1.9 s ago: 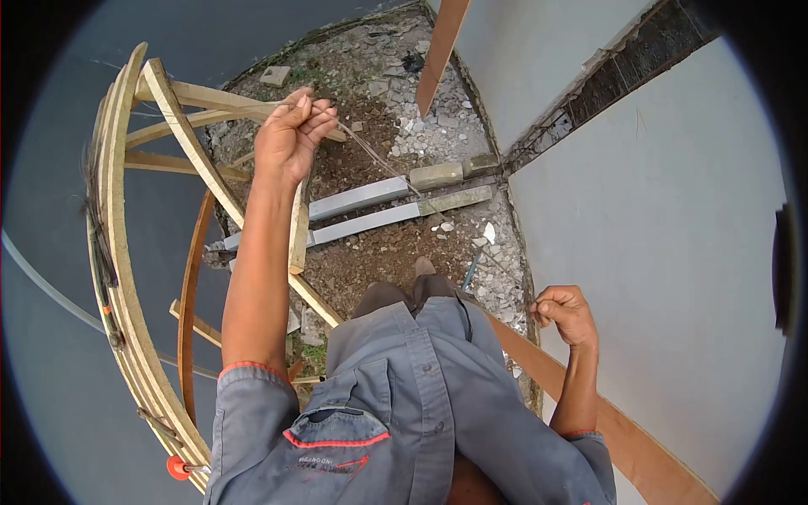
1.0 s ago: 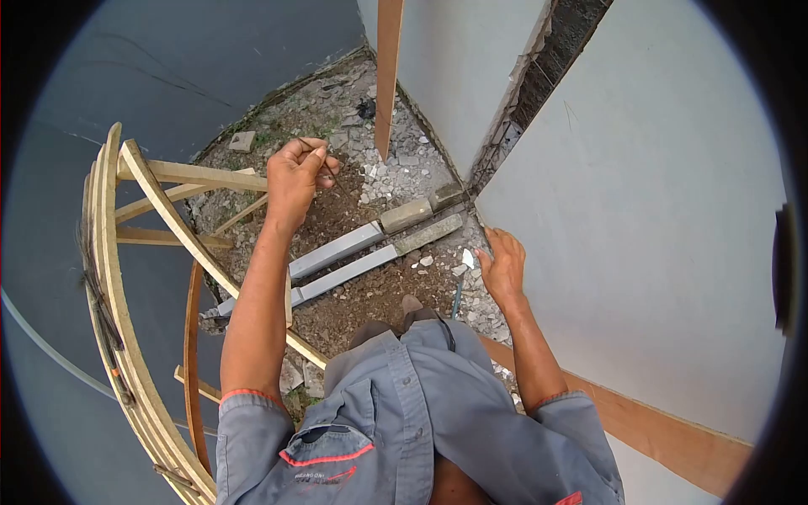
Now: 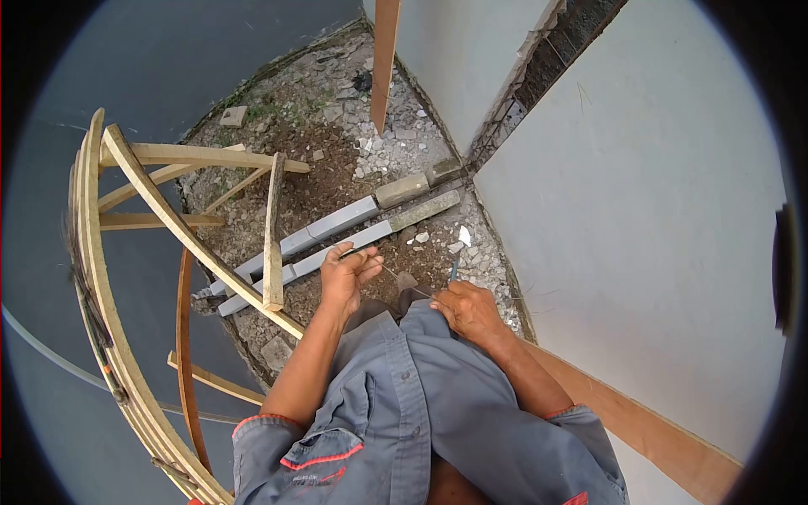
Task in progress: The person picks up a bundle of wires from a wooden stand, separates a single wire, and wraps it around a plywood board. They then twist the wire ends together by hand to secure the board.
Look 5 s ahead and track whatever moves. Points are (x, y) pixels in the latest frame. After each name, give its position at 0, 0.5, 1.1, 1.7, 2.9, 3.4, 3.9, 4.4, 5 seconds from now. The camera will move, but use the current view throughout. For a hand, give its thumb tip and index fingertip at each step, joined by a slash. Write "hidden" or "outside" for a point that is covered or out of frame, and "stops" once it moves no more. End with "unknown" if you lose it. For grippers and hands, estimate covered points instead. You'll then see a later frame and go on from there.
thin metal tie wire: (398, 279) (347, 238) (438, 264) (428, 250) (431, 252) (430, 258) (390, 243) (375, 256) (401, 258)
left hand: (367, 250)/(364, 244) (364, 241)/(366, 245) (396, 223)/(399, 228) (367, 216)/(369, 221) (361, 210)/(363, 208) (338, 210)/(341, 210) (328, 204)/(325, 201) (318, 193)/(321, 192) (317, 206)/(320, 200)
right hand: (434, 307)/(440, 302) (461, 303)/(472, 304) (498, 300)/(502, 302) (504, 291)/(503, 301) (524, 285)/(526, 296) (519, 290)/(518, 295) (493, 312)/(495, 319) (474, 354)/(481, 362) (505, 329)/(507, 339)

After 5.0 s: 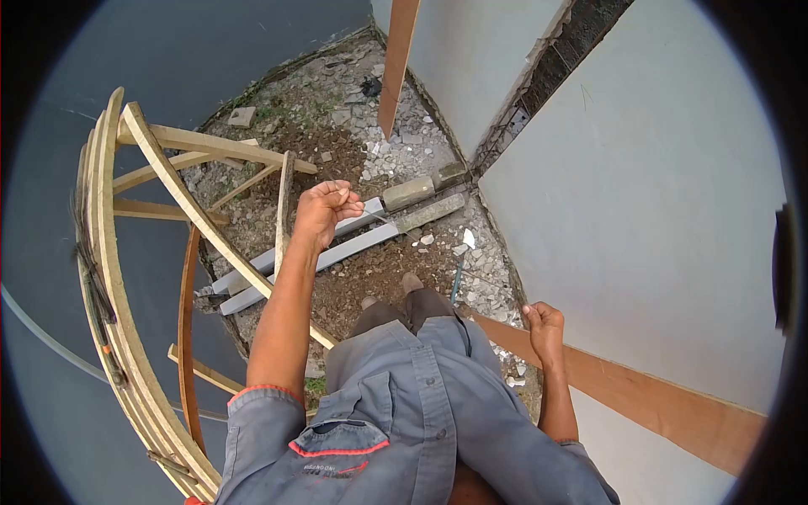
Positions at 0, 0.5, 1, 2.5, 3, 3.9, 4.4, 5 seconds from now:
thin metal tie wire: (423, 240) (409, 210) (510, 170) (424, 253) (442, 164) (440, 72) outside outside
left hand: (342, 188)/(345, 183) (372, 168)/(375, 164) (418, 199)/(429, 195) (402, 245)/(397, 240) (403, 139)/(396, 139) (362, 38)/(361, 37) outside outside
right hand: (521, 311)/(522, 323) (514, 308)/(518, 307) (530, 218)/(522, 192) (462, 294)/(464, 289) (476, 200)/(477, 195) (482, 118)/(482, 117) (486, 8)/(490, 9) outside

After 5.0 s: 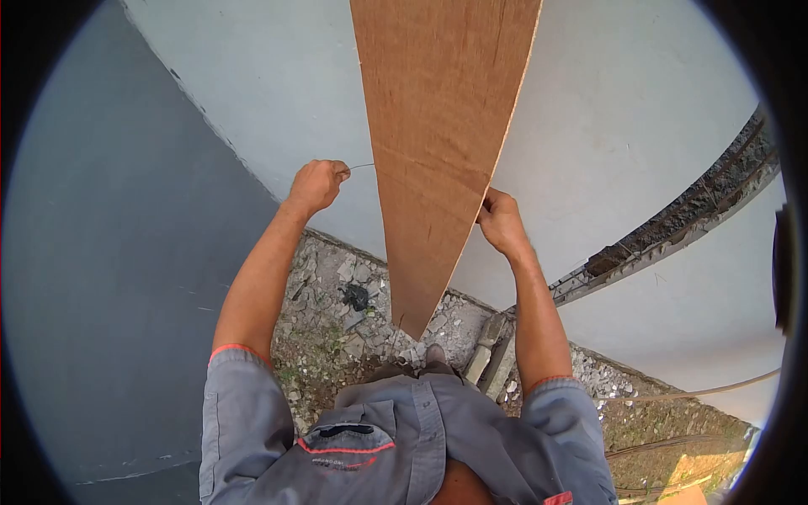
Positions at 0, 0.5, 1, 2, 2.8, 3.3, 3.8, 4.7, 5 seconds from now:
thin metal tie wire: (364, 165) (349, 171) (341, 180) (381, 249) (400, 235) (407, 214) (409, 214) (407, 209) (406, 204)
left hand: (341, 174)/(345, 174) (326, 201)/(334, 200) (319, 233)/(328, 239) (382, 240)/(379, 244) (400, 238)/(397, 242) (397, 208)/(391, 210) (418, 237)/(414, 238) (418, 218)/(405, 219) (418, 213)/(406, 218)
right hand: (470, 202)/(467, 198) (469, 256)/(464, 255) (471, 227)/(461, 224) (395, 243)/(394, 249) (422, 242)/(424, 250) (425, 233)/(428, 239) (407, 230)/(398, 231) (453, 233)/(457, 234) (457, 224)/(467, 224)

